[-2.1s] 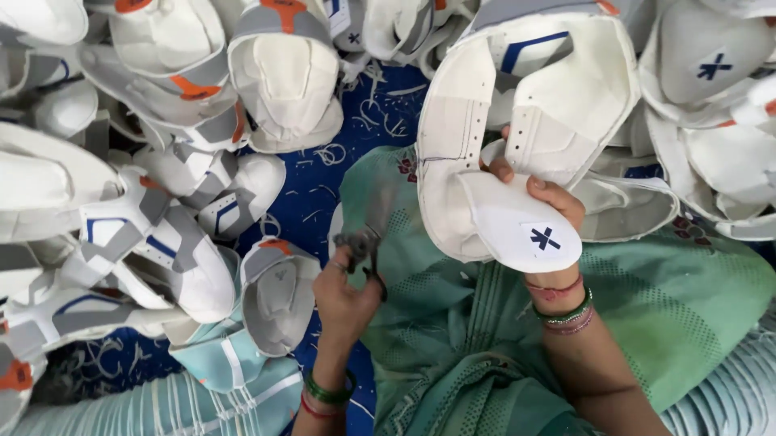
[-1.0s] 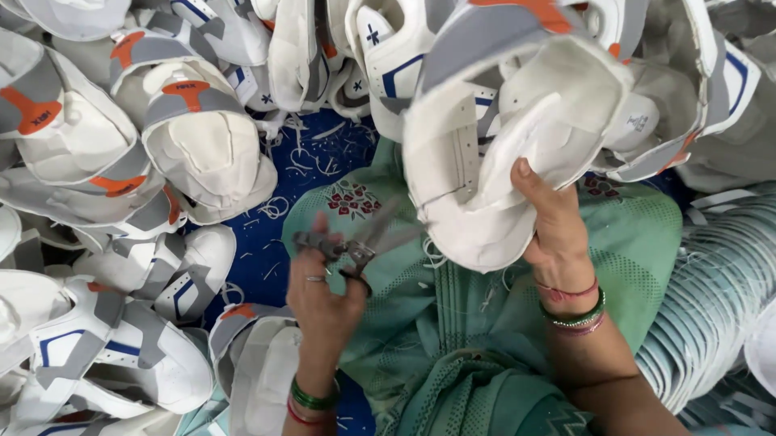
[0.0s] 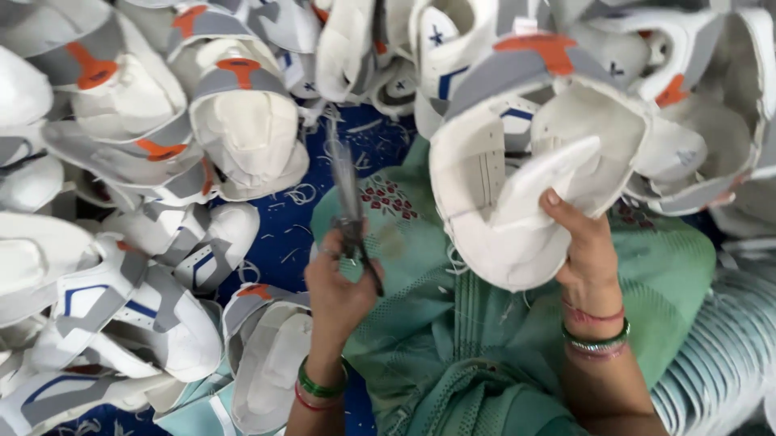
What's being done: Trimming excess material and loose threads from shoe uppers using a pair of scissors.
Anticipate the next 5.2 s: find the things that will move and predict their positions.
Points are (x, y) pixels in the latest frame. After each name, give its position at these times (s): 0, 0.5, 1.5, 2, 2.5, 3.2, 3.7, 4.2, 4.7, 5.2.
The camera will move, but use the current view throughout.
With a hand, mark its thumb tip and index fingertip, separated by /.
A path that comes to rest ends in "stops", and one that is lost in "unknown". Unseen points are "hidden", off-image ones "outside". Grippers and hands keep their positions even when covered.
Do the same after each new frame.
metal scissors: (352, 224) (396, 251) (449, 248) (433, 257) (356, 237) (385, 202) (200, 288) (292, 252) (305, 292) (316, 290)
white and grey shoe upper: (533, 157) (497, 177) (573, 147) (543, 158) (404, 298) hidden hidden hidden hidden hidden
white and grey shoe upper: (473, 191) (473, 191) (473, 191) (473, 191) (473, 191) (563, 177) (360, 237) (351, 235) stops
left hand: (368, 255)/(352, 234) (413, 307)/(403, 294) (435, 307)/(419, 268) (427, 299)/(421, 279) (354, 270)/(357, 257) (424, 235)/(416, 215) (265, 279)/(244, 266) (329, 278)/(307, 268) (291, 332)/(275, 306) (284, 325)/(285, 310)
right hand: (547, 199)/(557, 159) (545, 218)/(539, 181) (538, 203)/(574, 171) (511, 216)/(544, 183) (541, 224)/(534, 222) (567, 194)/(590, 165) (432, 284)/(397, 271) (395, 257)/(384, 244) (380, 246)/(376, 242) (407, 214)/(408, 203)

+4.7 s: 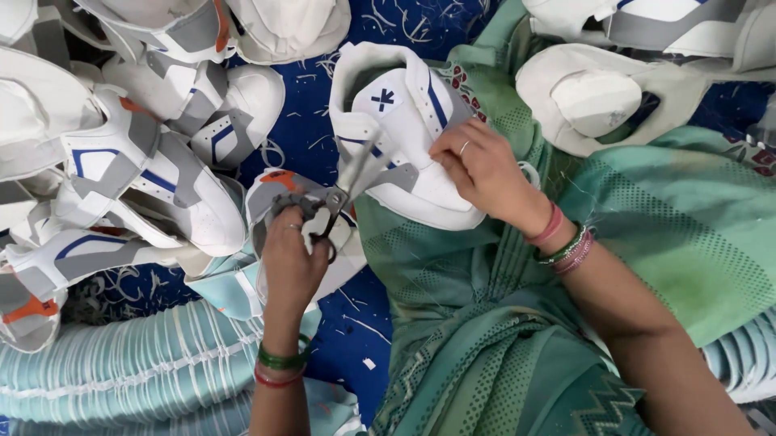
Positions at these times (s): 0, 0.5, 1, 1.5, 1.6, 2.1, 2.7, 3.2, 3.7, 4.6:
metal scissors: (339, 196) (353, 197) (337, 204) (346, 206) (348, 207) (328, 185) (344, 178) (318, 156) (328, 144) (319, 146)
white and grey shoe upper: (406, 136) (410, 136) (403, 125) (398, 132) (398, 132) (401, 128) (403, 134) (403, 134) (407, 131) (428, 121)
left hand: (321, 237)/(305, 207) (315, 231)/(317, 215) (300, 240)/(295, 217) (295, 229)/(298, 211) (296, 232)/(301, 217) (321, 231)/(306, 206) (329, 223)/(312, 199) (363, 188)/(343, 174) (375, 172)/(355, 164) (366, 182)/(335, 200)
right hand: (439, 159)/(436, 153) (485, 124)/(492, 107) (420, 162)/(424, 158) (430, 159)/(427, 144) (426, 164)/(417, 152) (418, 169)/(416, 156) (408, 106)/(413, 94) (445, 135)/(441, 106) (436, 133)/(434, 100) (434, 162)/(423, 144)

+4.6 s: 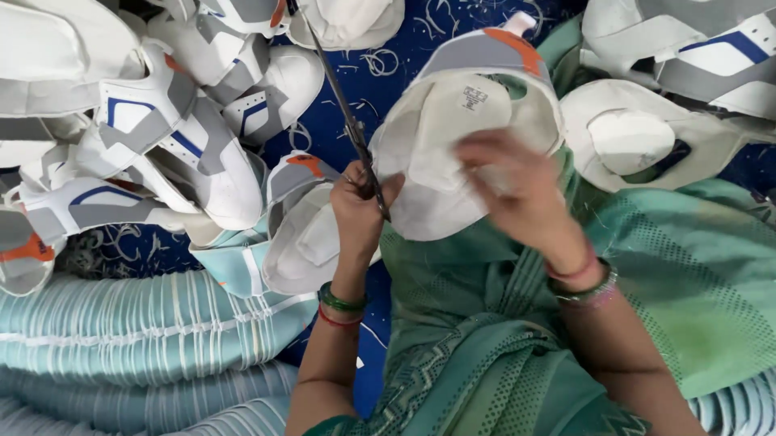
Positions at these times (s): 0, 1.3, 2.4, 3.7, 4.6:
metal scissors: (358, 139) (337, 111) (495, 214) (485, 208) (381, 131)
white and grey shoe upper: (467, 133) (476, 109) (636, 77) (631, 72) (672, 69)
left hand: (396, 181)/(364, 194) (405, 148)/(386, 145) (446, 243)/(448, 202) (442, 241)/(443, 217) (421, 183)/(415, 157)
right hand: (476, 171)/(471, 152) (524, 252)/(510, 237) outside/(760, 70) outside/(755, 69) outside/(746, 107)

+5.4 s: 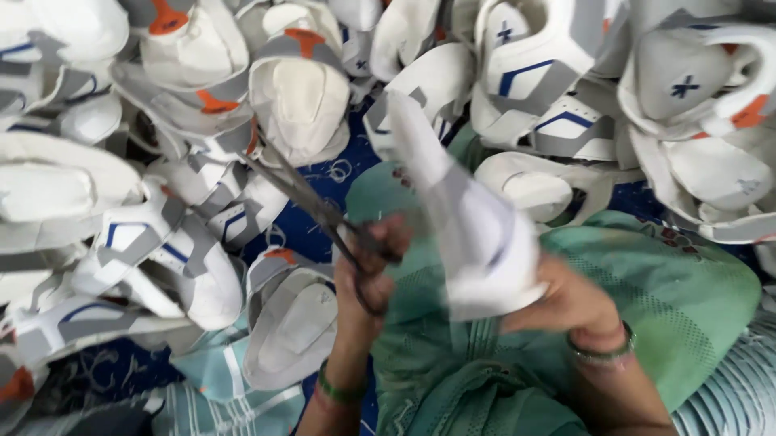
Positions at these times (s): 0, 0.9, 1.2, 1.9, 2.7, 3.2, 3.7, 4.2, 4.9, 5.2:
metal scissors: (330, 220) (311, 188) (306, 180) (480, 273) (607, 331) (612, 333) (586, 255) (310, 153) (304, 248) (334, 265)
white and grey shoe upper: (542, 190) (542, 190) (550, 189) (722, 318) outside outside (763, 431) (466, 223) (373, 203) (371, 202)
left hand: (391, 268)/(375, 233) (277, 157)/(286, 145) (311, 195)/(317, 174) (484, 324)/(492, 302) (551, 378)/(562, 366) (561, 364)/(573, 366) (581, 308)/(591, 282) (372, 217)/(381, 181) (343, 276)/(322, 255) (336, 305)/(321, 272)
right hand: (515, 311)/(497, 257) (519, 252)/(517, 229) (518, 193)/(526, 173) outside outside outside outside (553, 250)/(543, 224) (413, 242)/(401, 228) (404, 238)/(399, 232)

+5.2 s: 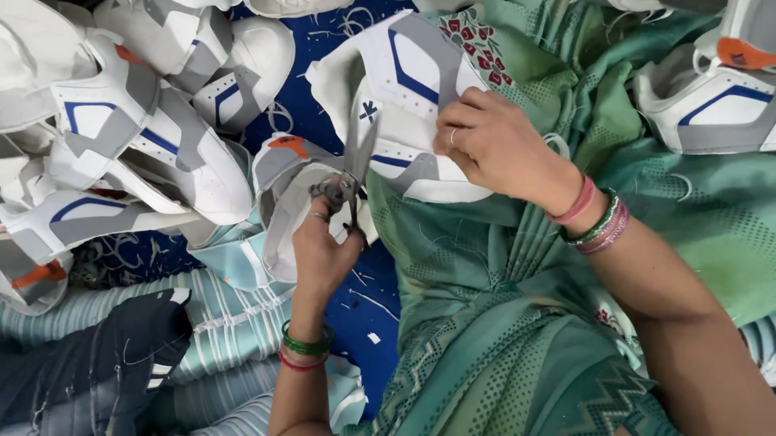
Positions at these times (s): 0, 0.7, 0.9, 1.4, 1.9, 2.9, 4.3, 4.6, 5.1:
metal scissors: (352, 179) (357, 175) (351, 195) (295, 153) (324, 156) (350, 190) (320, 127) (309, 145) (316, 189)
white and grey shoe upper: (406, 109) (416, 112) (416, 112) (399, 108) (449, 104) (434, 90) (440, 80) (427, 75) (431, 82)
left hand: (354, 227)/(335, 189) (334, 230)/(329, 213) (322, 230)/(318, 202) (349, 196)/(334, 178) (408, 200)/(386, 173) (308, 222)/(302, 203) (385, 165)/(367, 152) (365, 185)/(345, 162) (269, 227)/(263, 203)
right hand: (446, 155)/(441, 147) (530, 85)/(544, 70) (488, 115)/(494, 100) (388, 181)/(378, 151) (554, 91)/(509, 74) (432, 98)/(429, 99) (385, 135)/(384, 126) (388, 127)/(383, 112) (382, 129)/(378, 123)

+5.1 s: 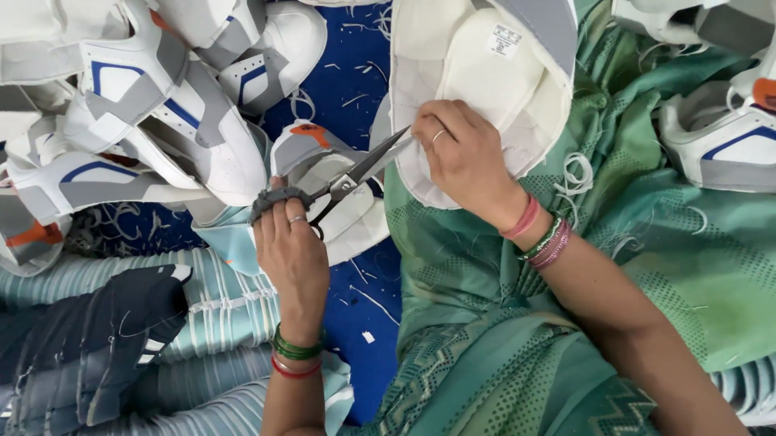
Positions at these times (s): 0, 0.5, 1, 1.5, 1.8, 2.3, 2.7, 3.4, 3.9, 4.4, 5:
metal scissors: (343, 184) (351, 83) (360, 45) (424, 131) (453, 199) (498, 241) (489, 230) (506, 220) (517, 217) (527, 211) (572, 107)
white and grey shoe upper: (481, 94) (493, 89) (572, 104) (673, 77) (729, 69) (741, 112) outside outside outside outside (642, 176)
left hand: (292, 217)/(290, 192) (419, 134)/(395, 120) (453, 131)/(421, 110) (437, 180)/(429, 160) (417, 243)/(429, 195) (439, 272)/(462, 231) (426, 248)/(443, 208) (446, 240)/(460, 205) (455, 215)/(478, 193) (460, 218)/(476, 197) (631, 229)/(619, 177)
right hand: (421, 134)/(420, 127) (465, 275)/(458, 265) outside/(696, 52) outside outside outside outside outside outside outside (648, 271)/(660, 205)

